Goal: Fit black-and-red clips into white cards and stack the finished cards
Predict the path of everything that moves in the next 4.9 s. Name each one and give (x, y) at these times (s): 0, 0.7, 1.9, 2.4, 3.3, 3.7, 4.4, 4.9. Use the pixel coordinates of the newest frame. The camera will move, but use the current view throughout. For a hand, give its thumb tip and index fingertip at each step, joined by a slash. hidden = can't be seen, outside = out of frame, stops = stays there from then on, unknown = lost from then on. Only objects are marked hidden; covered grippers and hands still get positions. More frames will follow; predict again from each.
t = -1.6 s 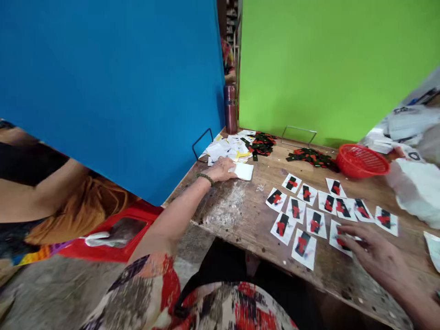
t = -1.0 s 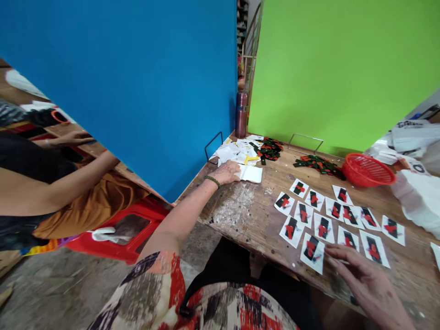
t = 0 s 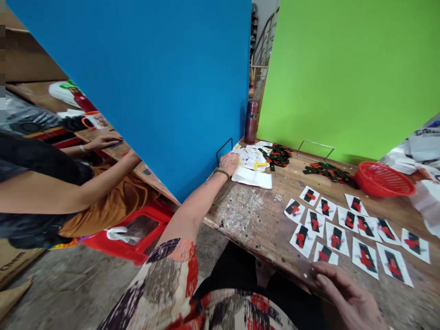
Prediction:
small white pouch with clear front: (239, 159) (280, 207) (260, 239) (262, 212) (269, 213) (266, 211) (271, 214) (262, 217)
left hand: (237, 160)/(238, 162) (274, 222)/(281, 215) (272, 222)/(273, 220) (276, 231)/(270, 226) (261, 225)/(259, 226) (263, 223)/(261, 223) (278, 239)/(271, 238) (262, 208)/(268, 201)
right hand: (316, 276)/(312, 271) (281, 214)/(280, 213) (276, 228)/(278, 233) (271, 227)/(273, 233) (267, 226)/(265, 229) (266, 226)/(263, 228) (280, 218)/(276, 211) (274, 224)/(284, 215)

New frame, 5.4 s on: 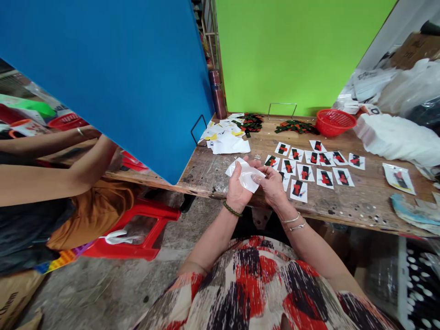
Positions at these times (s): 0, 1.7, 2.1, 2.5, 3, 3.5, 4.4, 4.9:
small white pouch with clear front: (245, 174) (243, 163) (243, 162) (245, 158) (243, 162) (241, 163) (251, 164) (252, 169)
white card with black-and-red clip: (357, 161) (357, 161) (355, 152) (286, 161) (261, 177) (257, 174) (266, 176) (267, 177)
left hand: (238, 158)/(249, 158) (245, 157)/(251, 155) (245, 155)/(251, 153) (244, 146)/(251, 147) (242, 149)/(248, 148) (243, 152)/(247, 151) (258, 162)/(257, 153) (262, 164)/(262, 158)
right hand: (251, 176)/(257, 171) (353, 152)/(362, 154) (356, 150)/(362, 149) (282, 162)/(286, 159) (257, 174)/(261, 171) (255, 171)/(265, 167) (261, 173)/(270, 172) (261, 173)/(273, 168)

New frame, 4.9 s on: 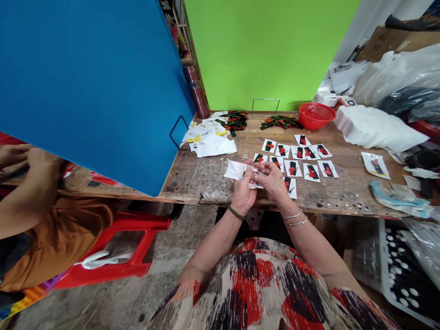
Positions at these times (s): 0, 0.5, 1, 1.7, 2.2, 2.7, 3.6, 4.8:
small white pouch with clear front: (240, 171) (241, 172) (238, 170) (235, 171) (230, 173) (237, 175) (245, 177) (406, 153)
white card with black-and-red clip: (256, 179) (256, 179) (256, 180) (248, 178) (242, 178) (239, 176) (242, 177) (398, 157)
left hand: (250, 166)/(250, 159) (250, 166)/(250, 161) (246, 167)/(245, 158) (237, 164)/(242, 160) (233, 165)/(239, 161) (237, 167)/(243, 159) (245, 174)/(247, 172) (268, 166)/(261, 163)
right hand: (250, 176)/(261, 169) (251, 174)/(262, 168) (254, 175)/(261, 173) (247, 174)/(258, 169) (244, 176)/(253, 171) (243, 174)/(250, 175) (263, 168)/(263, 173) (405, 154)/(403, 150)

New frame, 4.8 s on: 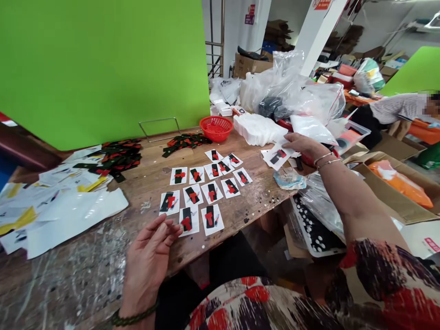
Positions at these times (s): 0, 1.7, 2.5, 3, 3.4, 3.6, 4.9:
small white pouch with clear front: (280, 154) (266, 159) stops
white card with black-and-red clip: (279, 156) (266, 160) stops
small white pouch with clear front: hidden hidden hidden (35, 204) (76, 280) (92, 280) (118, 246)
left hand: (170, 224)/(165, 216) (63, 228)/(63, 214) (68, 216)/(82, 187) (25, 215)/(34, 208) (84, 289)/(71, 269) (88, 296)/(83, 269) (118, 261)/(123, 256)

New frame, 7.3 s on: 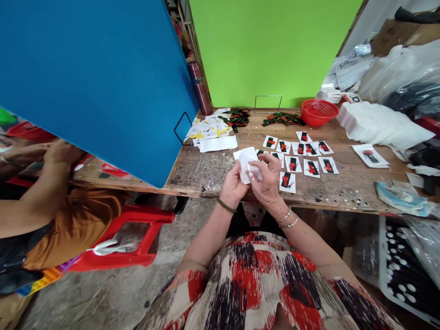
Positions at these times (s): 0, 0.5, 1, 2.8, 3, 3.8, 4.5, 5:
small white pouch with clear front: (247, 164) (246, 167) (246, 166) (241, 157) (243, 156) (244, 151) (247, 152) (250, 157)
white card with black-and-red clip: (324, 147) (324, 147) (324, 147) (321, 143) (314, 146) (270, 166) (266, 168) (266, 169)
left hand: (238, 159)/(248, 156) (241, 159)/(246, 151) (240, 157)/(246, 149) (246, 152)/(249, 149) (245, 151)/(249, 149) (245, 142)/(250, 143) (254, 142)/(256, 144) (258, 147)/(260, 148)
right hand: (252, 171)/(252, 164) (253, 172)/(258, 170) (255, 169)/(258, 169) (319, 142)/(325, 139) unknown

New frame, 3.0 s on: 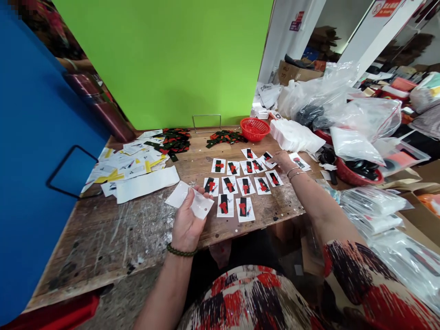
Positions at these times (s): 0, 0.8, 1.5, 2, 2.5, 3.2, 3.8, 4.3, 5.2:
small white pouch with clear front: (190, 200) (188, 198) (192, 201) (199, 202) (201, 204) (201, 203) (210, 206) (223, 211) (244, 213)
white card with black-and-red clip: (261, 165) (217, 224) (212, 228) (215, 225) (213, 222) (205, 218) (206, 220) (217, 227) (254, 225)
left hand: (192, 191)/(195, 189) (187, 186)/(194, 186) (198, 188)/(202, 186) (206, 190)/(209, 188) (208, 193)/(206, 187) (199, 193)/(206, 188) (205, 197)/(211, 190) (212, 204)/(215, 200) (234, 212)/(229, 201)

